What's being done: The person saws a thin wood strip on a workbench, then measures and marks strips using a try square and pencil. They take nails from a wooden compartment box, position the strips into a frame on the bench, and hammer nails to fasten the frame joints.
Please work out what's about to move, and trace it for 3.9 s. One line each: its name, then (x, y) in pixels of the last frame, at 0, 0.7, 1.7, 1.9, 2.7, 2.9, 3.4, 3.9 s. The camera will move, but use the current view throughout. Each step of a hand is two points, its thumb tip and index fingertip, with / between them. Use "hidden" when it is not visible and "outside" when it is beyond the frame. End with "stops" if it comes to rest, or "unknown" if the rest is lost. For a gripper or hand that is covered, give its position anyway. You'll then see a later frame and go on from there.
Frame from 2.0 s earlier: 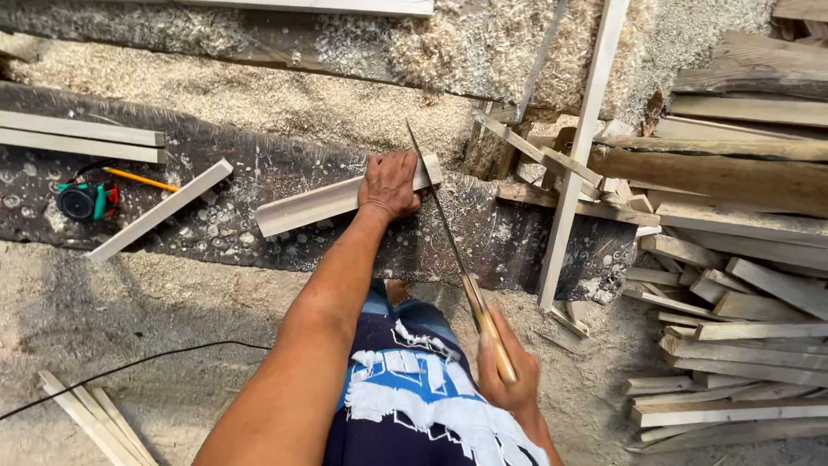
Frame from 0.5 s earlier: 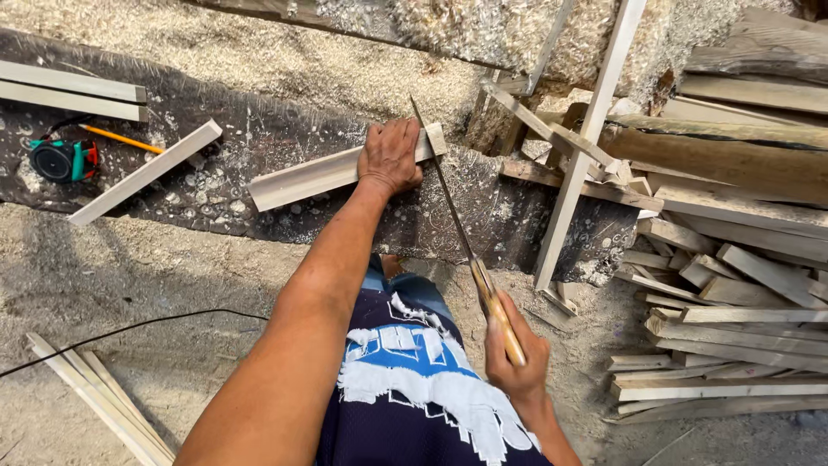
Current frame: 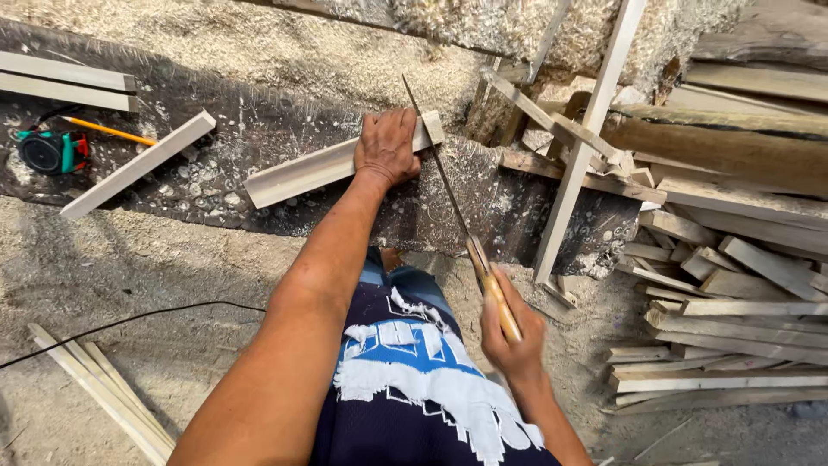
hand saw with wooden handle: (461, 223) (424, 120) (435, 159) (452, 212) (464, 255) (455, 230) (489, 138) (447, 151)
short thick wood block: (340, 160) (341, 159) (339, 158) (335, 155) (324, 150) (323, 151) (329, 162) (321, 168)
left hand: (410, 157)/(407, 122) (406, 142)/(410, 107) (405, 151)/(404, 112) (401, 148)/(404, 101) (406, 141)/(398, 101) (414, 139)/(405, 89) (419, 194)/(419, 134) (330, 217)/(326, 215)
right hand: (485, 294)/(494, 263) (445, 183)/(452, 156) (460, 232)/(468, 207) (480, 293)/(488, 264) (489, 317)/(497, 295) (481, 310)/(494, 284) (473, 232)/(484, 190) (328, 243)/(325, 208)

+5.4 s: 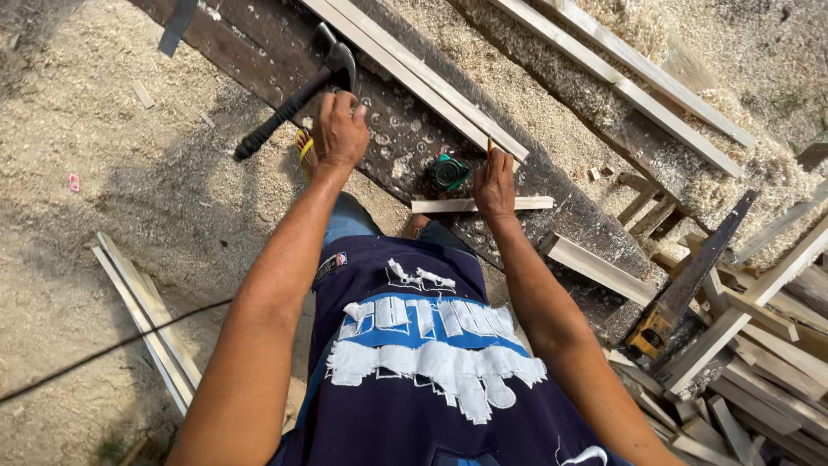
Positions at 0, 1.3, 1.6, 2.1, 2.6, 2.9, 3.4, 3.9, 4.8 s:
yellow pencil: (490, 148) (438, 78) (452, 88) (434, 93) (427, 86) (429, 87) (436, 84) (436, 82) (352, 65)
metal try square: (179, 23) (179, 23) outside outside outside outside outside outside outside
pair of long pale wood strips: (414, 71) (414, 71) (414, 71) (319, 31) (306, 18) (307, 16) (302, 10) (306, 17) (327, 12)
left hand: (367, 103)/(356, 95) (276, 41)/(247, 13) (297, 37)/(290, 21) (315, 11)/outside (312, 22)/outside (323, 1)/outside (324, 33)/outside (330, 26)/outside (356, 31)/(353, 44)
right hand: (482, 154)/(487, 136) (439, 94)/(438, 57) (444, 103)/(450, 73) (432, 99)/(442, 68) (418, 89)/(437, 56) (426, 83)/(435, 65) (417, 92)/(440, 50) (420, 88)/(437, 58) (322, 48)/(337, 31)

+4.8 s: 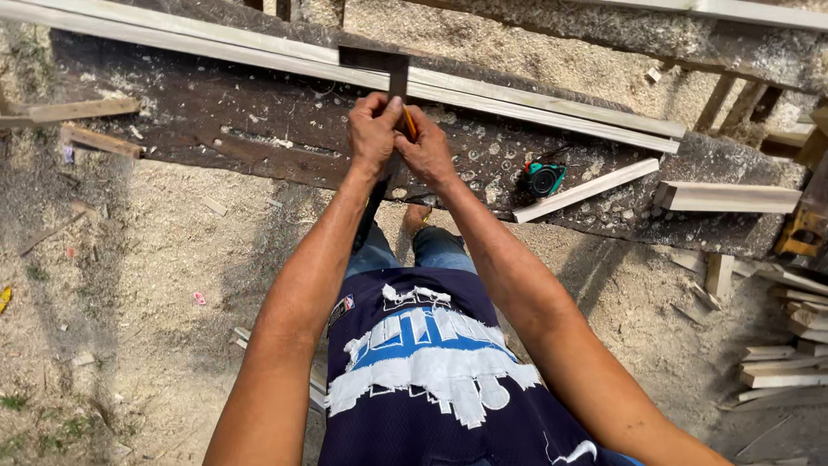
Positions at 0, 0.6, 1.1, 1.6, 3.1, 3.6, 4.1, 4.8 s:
yellow pencil: (409, 123) (273, 56) (193, 31) (194, 31) (172, 22) (169, 18) (258, 90) (242, 59)
metal try square: (395, 75) (254, 17) outside outside outside outside (240, 58) (221, 66)
pair of long pale wood strips: (336, 65) (336, 65) (357, 69) (353, 71) (316, 59) (313, 63) (313, 63) (328, 80)
left hand: (402, 91)/(401, 103) (175, 34)/(155, 35) outside outside outside outside (224, 36)/(233, 21) (209, 3)/(202, 2)
right hand: (383, 126)/(386, 102) (257, 44)/(255, 17) (179, 48)/outside (177, 43)/outside (153, 40)/outside (154, 8)/outside (229, 71)/(228, 84) (249, 63)/(242, 17)

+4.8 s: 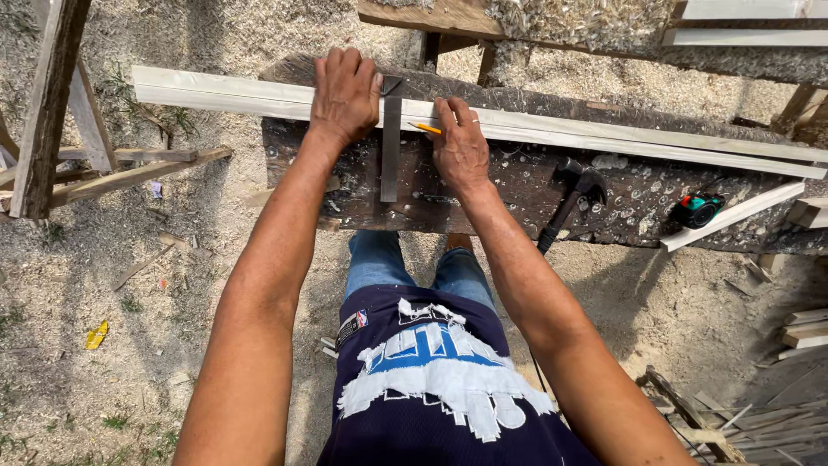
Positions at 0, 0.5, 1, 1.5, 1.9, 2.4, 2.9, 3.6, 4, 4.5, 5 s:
yellow pencil: (427, 128) (431, 129) (449, 114) (418, 159) (438, 186) (599, 175) (543, 199) (663, 178) (639, 169) (632, 168) (627, 183)
metal try square: (391, 129) (395, 134) (395, 138) (395, 142) (395, 139) (476, 144) (572, 158) (590, 158) stops
pair of long pale wood strips: (466, 122) (468, 122) (477, 124) (469, 123) (468, 120) (462, 112) (462, 112) (493, 122) (502, 127) (515, 133) (535, 134)
left hand: (386, 71)/(376, 69) (404, 96)/(393, 71) (402, 96)/(391, 72) (402, 96)/(392, 71) (402, 93)/(394, 69) (485, 101)/(475, 85) (592, 119)/(588, 101) (611, 121)/(603, 105) (610, 125)/(602, 106) (606, 125)/(595, 110) (604, 125)/(595, 112)
right hand: (430, 129)/(435, 90) (433, 131)/(436, 93) (433, 105)/(431, 105) (407, 143)/(408, 110) (424, 171)/(424, 146) (588, 169)/(584, 172) (538, 214)/(547, 198) (663, 170)/(646, 164) (632, 165)/(642, 144) (622, 163)/(634, 141) (619, 176)/(625, 155)

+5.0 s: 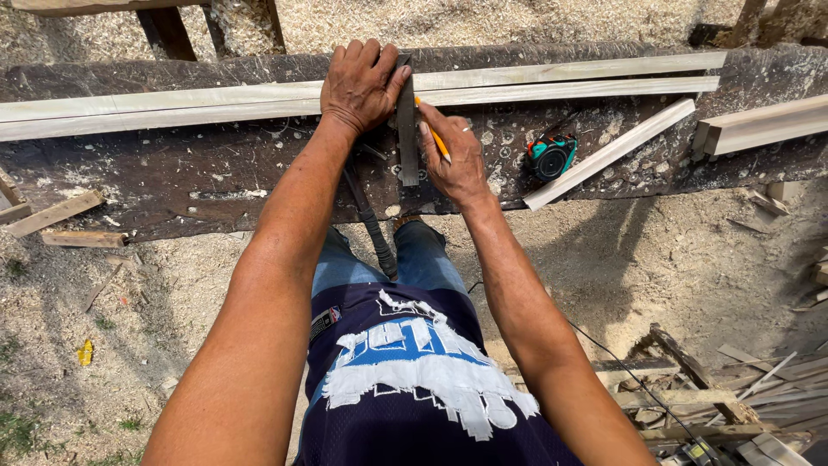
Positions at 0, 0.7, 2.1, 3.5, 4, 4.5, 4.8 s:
yellow pencil: (435, 135) (503, 191) (748, 63) (797, 94) (783, 106) (763, 123) (761, 123)
metal try square: (406, 114) (403, 115) (662, 97) (667, 102) stops
pair of long pale wood strips: (362, 95) (378, 93) (491, 92) (492, 92) (488, 94) stops
left hand: (407, 68)/(392, 55) (404, 63)/(388, 53) (686, 51)/(679, 25) (684, 58)/(668, 40) stops
right hand: (423, 129)/(420, 102) (483, 176)/(490, 160) (672, 98)/(689, 42) (715, 91)/(724, 70) (708, 102)/(714, 82) (695, 115)/(700, 97) (696, 115)/(700, 99)

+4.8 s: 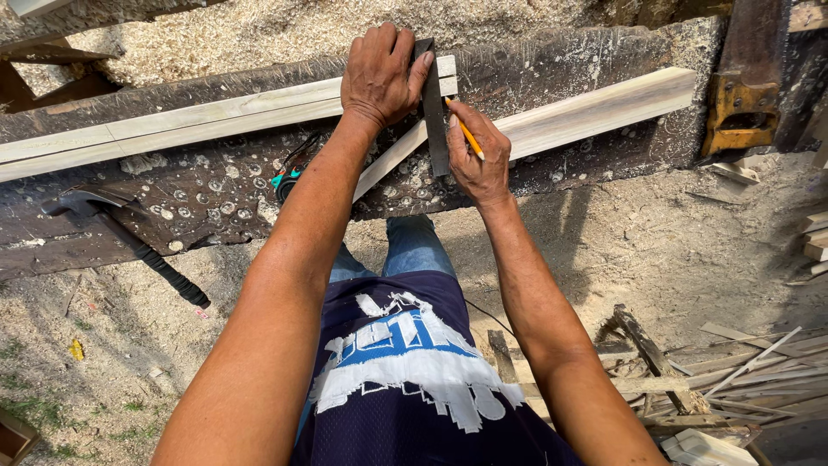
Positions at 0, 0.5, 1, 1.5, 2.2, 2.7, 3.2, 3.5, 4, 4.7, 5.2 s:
yellow pencil: (468, 135) (470, 104) (469, 128) (509, 134) (631, 78) outside outside outside hidden hidden hidden
metal try square: (433, 104) (434, 103) (435, 105) (438, 105) (624, 7) outside outside outside hidden hidden hidden
pair of long pale wood strips: (233, 115) (233, 116) (234, 115) (211, 113) stops
left hand: (434, 50)/(411, 37) (436, 50)/(415, 37) (435, 51)/(414, 38) (438, 47)/(415, 37) (520, 68)/outside outside outside (441, 52)/(413, 28) (344, 346)/(331, 352) (414, 462)/(415, 462) outside
right hand: (457, 117)/(455, 99) (458, 85)/(456, 69) (460, 113)/(460, 97) (486, 128)/(486, 129) (595, 66)/(608, 76) outside outside (439, 45)/(428, 27) (333, 375)/(326, 371) outside outside

